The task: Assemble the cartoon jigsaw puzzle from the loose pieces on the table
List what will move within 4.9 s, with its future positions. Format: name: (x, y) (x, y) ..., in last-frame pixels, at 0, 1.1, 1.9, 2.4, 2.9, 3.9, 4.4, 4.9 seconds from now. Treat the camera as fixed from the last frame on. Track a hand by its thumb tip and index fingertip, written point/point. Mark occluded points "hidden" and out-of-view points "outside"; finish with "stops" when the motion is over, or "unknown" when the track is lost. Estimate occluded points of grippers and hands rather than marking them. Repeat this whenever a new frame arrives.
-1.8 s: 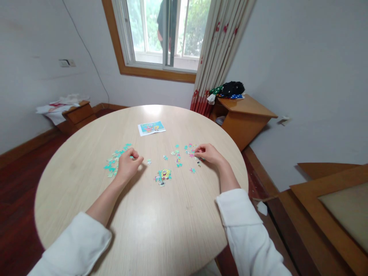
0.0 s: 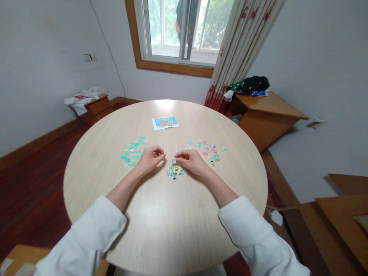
small pink and white puzzle piece: (174, 160) (158, 147) (158, 149) (158, 149) (158, 151) (159, 151) (161, 152) (162, 153)
left hand: (164, 155)/(163, 156) (159, 149)/(158, 147) (160, 150)/(159, 148) (161, 148)/(159, 148) (160, 149)/(159, 150) (160, 150)/(159, 150) (161, 150)/(161, 151) (162, 151)/(162, 150)
right hand: (175, 160)/(173, 159) (179, 156)/(175, 155) (193, 148)/(189, 146) (191, 150)/(186, 149) (184, 154)/(179, 152) (184, 157)/(182, 154) (184, 154)/(181, 151) (184, 153)/(179, 153)

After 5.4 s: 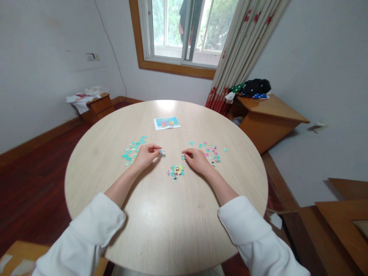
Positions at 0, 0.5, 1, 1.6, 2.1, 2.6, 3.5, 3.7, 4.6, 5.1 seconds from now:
small pink and white puzzle piece: (162, 152) (160, 153) (160, 153) (159, 151) (159, 152) (170, 162) (170, 167) (170, 167) (165, 161) (165, 161)
left hand: (160, 152)/(162, 150) (160, 154)/(160, 154) (160, 151)/(160, 153) (160, 150)/(159, 152) (160, 151)/(161, 152) (170, 160)/(170, 162) (168, 167)/(168, 169) (168, 168)/(168, 170) (163, 159)/(163, 161) (162, 157)/(163, 158)
right hand: (185, 155)/(180, 154) (186, 155)/(181, 154) (169, 160)/(164, 156) (170, 157)/(167, 158) (170, 158)/(166, 158) (171, 157)/(167, 157) (172, 159)/(167, 157) (172, 159)/(167, 156) (183, 151)/(178, 149) (180, 158)/(183, 155)

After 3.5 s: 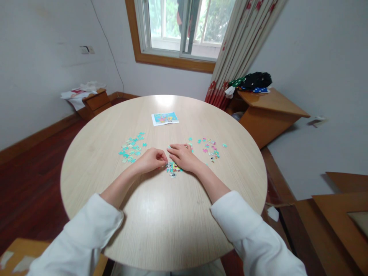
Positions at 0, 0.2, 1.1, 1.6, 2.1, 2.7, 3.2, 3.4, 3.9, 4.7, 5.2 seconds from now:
small pink and white puzzle piece: (168, 163) (168, 164) (163, 156) stops
left hand: (166, 164)/(166, 165) (166, 164)/(166, 166) (161, 155)/(161, 157) (160, 153)/(161, 155) (160, 153)/(162, 154) (161, 153)/(161, 154) (162, 152)/(162, 154) (161, 152)/(161, 154) (160, 149)/(159, 151) stops
right hand: (170, 155)/(166, 153) (170, 156)/(166, 153) (182, 146)/(176, 145) (179, 154)/(182, 151) (180, 153)/(182, 150) (181, 153)/(180, 149) (181, 154)/(179, 152) stops

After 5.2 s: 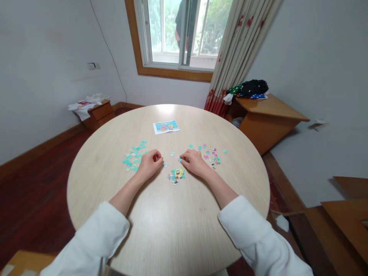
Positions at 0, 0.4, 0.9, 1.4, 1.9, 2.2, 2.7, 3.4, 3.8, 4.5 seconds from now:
right hand: (181, 161)/(180, 161) (182, 160)/(180, 160) (181, 160)/(180, 160) (180, 161)/(180, 160) (181, 161)/(180, 159) (181, 162)/(180, 159) (180, 160)/(178, 162) (180, 162)/(180, 160) (194, 153)/(194, 153) (212, 160)/(212, 159)

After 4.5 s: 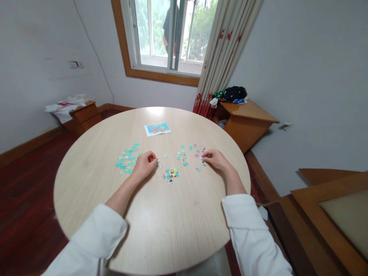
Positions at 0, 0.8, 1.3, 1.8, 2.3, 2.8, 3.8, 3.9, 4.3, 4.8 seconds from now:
small multicolored puzzle piece: (203, 157) (203, 158) (203, 158) (198, 157) (174, 162) (170, 166) (168, 167) (168, 168) (166, 172) (166, 176)
left hand: (157, 159)/(155, 161) (157, 160)/(155, 162) (157, 160)/(156, 162) (157, 160)/(155, 161) (163, 160)/(162, 162) (171, 168)/(169, 166) (172, 169)/(166, 169) (173, 170)/(165, 170) (170, 176)/(162, 175) (169, 182)/(163, 181)
right hand: (202, 159)/(202, 158) (202, 160)/(202, 159) (201, 160)/(200, 157) (197, 156)/(198, 156) (174, 163)/(172, 159) (170, 166)/(170, 166) (167, 168)/(168, 167) (167, 169)/(167, 168) (166, 173)/(165, 171) (171, 167)/(169, 168)

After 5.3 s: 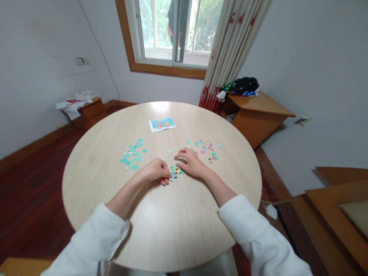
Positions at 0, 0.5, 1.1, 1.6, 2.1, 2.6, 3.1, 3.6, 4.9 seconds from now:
left hand: (175, 178)/(169, 177) (175, 178)/(169, 177) (171, 178)/(169, 176) (171, 171)/(164, 173) (171, 175)/(165, 175) (164, 155)/(157, 159) (160, 155)/(159, 156) (159, 154)/(161, 155) (157, 154)/(157, 155)
right hand: (177, 164)/(174, 160) (175, 172)/(172, 163) (175, 171)/(172, 162) (175, 171)/(171, 163) (175, 171)/(172, 162) (180, 158)/(176, 157) (190, 150)/(186, 152) (191, 150)/(187, 151) (215, 143)/(213, 142)

